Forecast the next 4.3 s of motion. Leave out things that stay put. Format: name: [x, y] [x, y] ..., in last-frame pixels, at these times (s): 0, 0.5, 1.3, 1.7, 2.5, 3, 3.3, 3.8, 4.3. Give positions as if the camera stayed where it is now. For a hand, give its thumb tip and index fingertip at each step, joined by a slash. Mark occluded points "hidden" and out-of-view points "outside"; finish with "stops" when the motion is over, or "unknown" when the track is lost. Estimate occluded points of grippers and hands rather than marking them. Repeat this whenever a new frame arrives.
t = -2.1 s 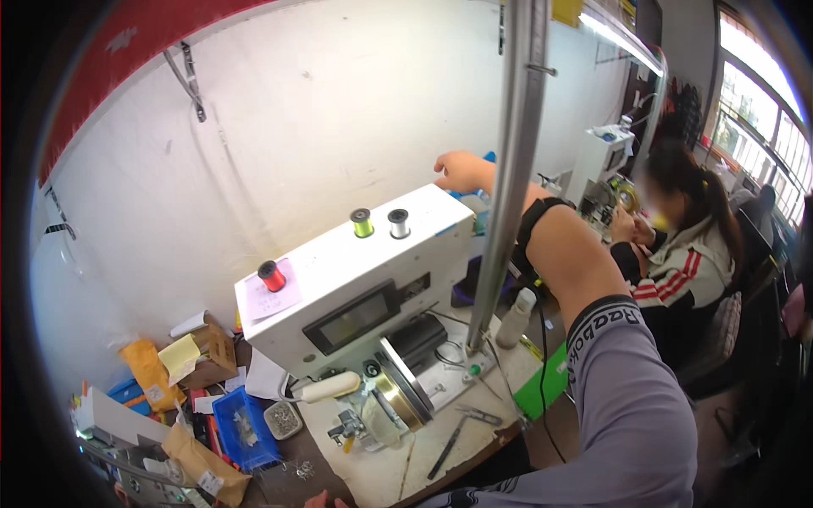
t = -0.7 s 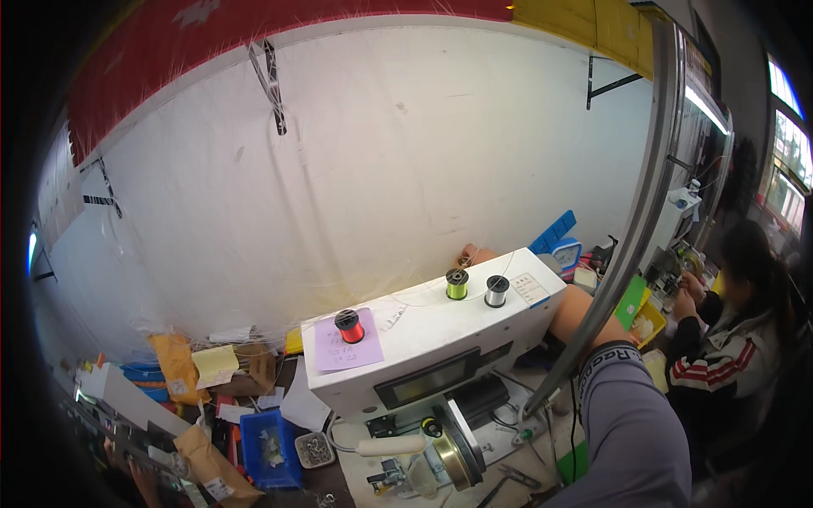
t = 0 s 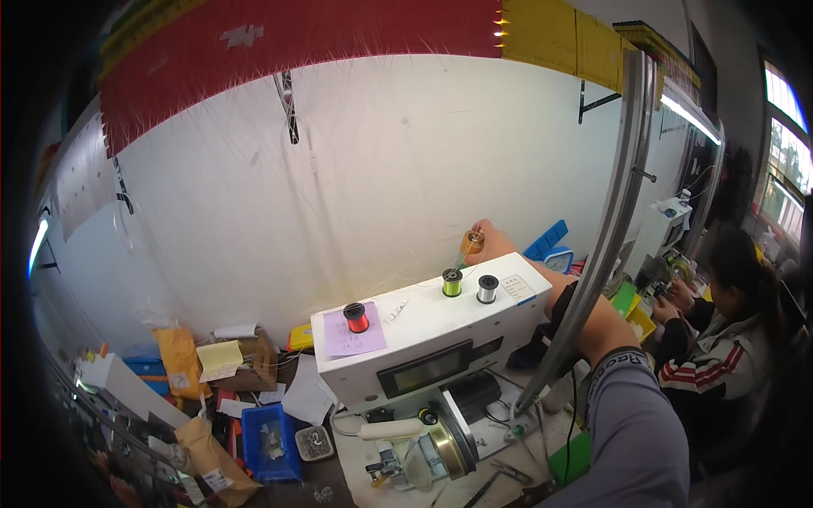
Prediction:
translucent green water bottle: [465, 259] [524, 230] [649, 449] outside outside outside outside outside outside
orange bottle cap with metal ring: [473, 241] [543, 187] [694, 374] outside outside outside outside outside outside
right hand: [468, 261]/[477, 233] [532, 209]/[545, 175] [671, 420]/[701, 331] outside outside outside outside outside outside

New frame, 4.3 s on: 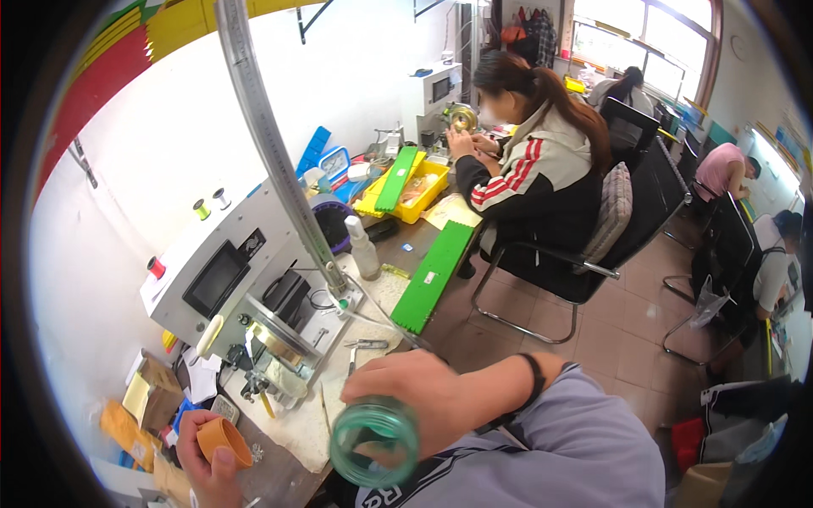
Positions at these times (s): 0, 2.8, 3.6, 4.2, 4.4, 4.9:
translucent green water bottle: [375, 441] [452, 475] [353, 400] [349, 419] [343, 420] [351, 416]
orange bottle cap with metal ring: [224, 443] [229, 450] [279, 417] [302, 399] [298, 416] [297, 405]
left hand: [222, 445]/[215, 422] [241, 456]/[214, 424] [311, 449]/[255, 368] [320, 408]/[279, 390] [320, 431]/[299, 381] [303, 425]/[283, 367]
right hand: [369, 446]/[339, 383] [335, 485]/outside [357, 448]/[325, 387] [335, 445]/[315, 393] [336, 447]/[314, 395] [341, 441]/[321, 391]

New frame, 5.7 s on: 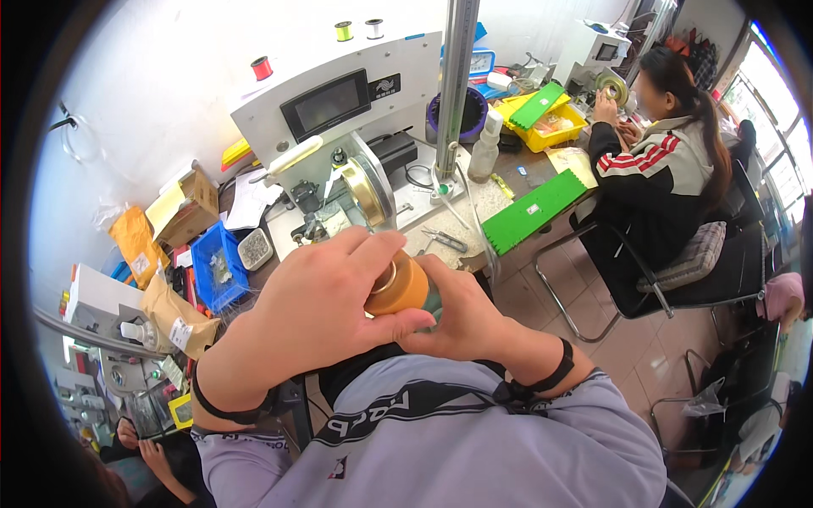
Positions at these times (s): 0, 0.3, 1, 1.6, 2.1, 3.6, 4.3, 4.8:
translucent green water bottle: [432, 300] [427, 328] [444, 352] [528, 215] [528, 77] [415, 29] [379, 56] hidden
orange bottle cap with metal ring: [398, 284] [404, 318] [419, 315] [566, 142] [534, 20] outside [381, 32] hidden
left hand: [401, 316]/[393, 245] [411, 353]/[446, 296] outside outside [314, 335]/[312, 333] [307, 348]/[302, 342] [311, 357]/[305, 351] [311, 361]/[306, 353]
right hand: [399, 333]/[403, 268] [403, 357]/[386, 284] [420, 367]/[407, 303] [538, 198]/[529, 167] [516, 47]/[532, 38] [404, 24]/[414, 20] [372, 52]/[382, 43] unknown

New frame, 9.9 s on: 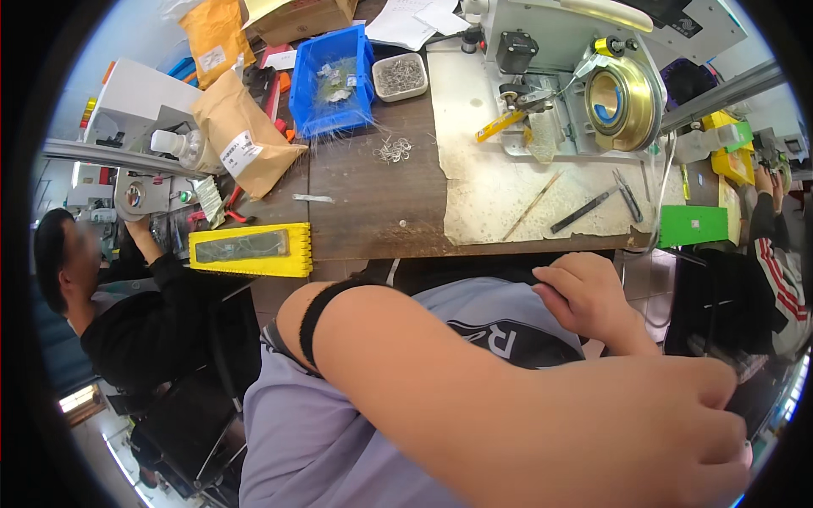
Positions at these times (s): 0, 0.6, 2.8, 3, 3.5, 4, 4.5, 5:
yellow clamp lever: [500, 124] [500, 124] [500, 124] [498, 126] [494, 128] [489, 131] [486, 115] [493, 128]
left hand: outside [408, 198]/[407, 191] [525, 158]/[522, 147] [544, 113]/[543, 92] [518, 85]/[511, 89] [472, 95]/[478, 115] [472, 115]/[461, 126] [485, 171]/[468, 128]
right hand: [539, 291]/[540, 276] [454, 215]/[454, 173] [556, 159]/[550, 163] [569, 149]/[564, 153] [552, 109]/[544, 116] [545, 102]/[540, 110] stops

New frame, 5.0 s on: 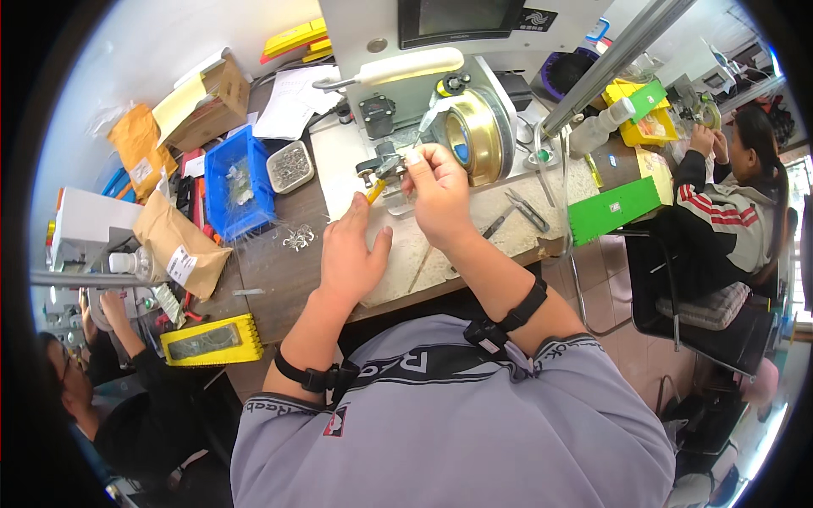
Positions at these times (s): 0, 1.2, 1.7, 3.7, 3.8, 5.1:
left hand: [382, 230]/[358, 195] [375, 174]/[384, 173] [358, 195]/[363, 188] [335, 292]/[334, 288] [336, 291]/[336, 287] [344, 293]/[344, 290]
right hand: [412, 152]/[408, 161] [417, 216]/[417, 213] [512, 254]/[512, 254] [549, 209]/[550, 207] [555, 203]/[556, 202] [683, 248]/[681, 256]

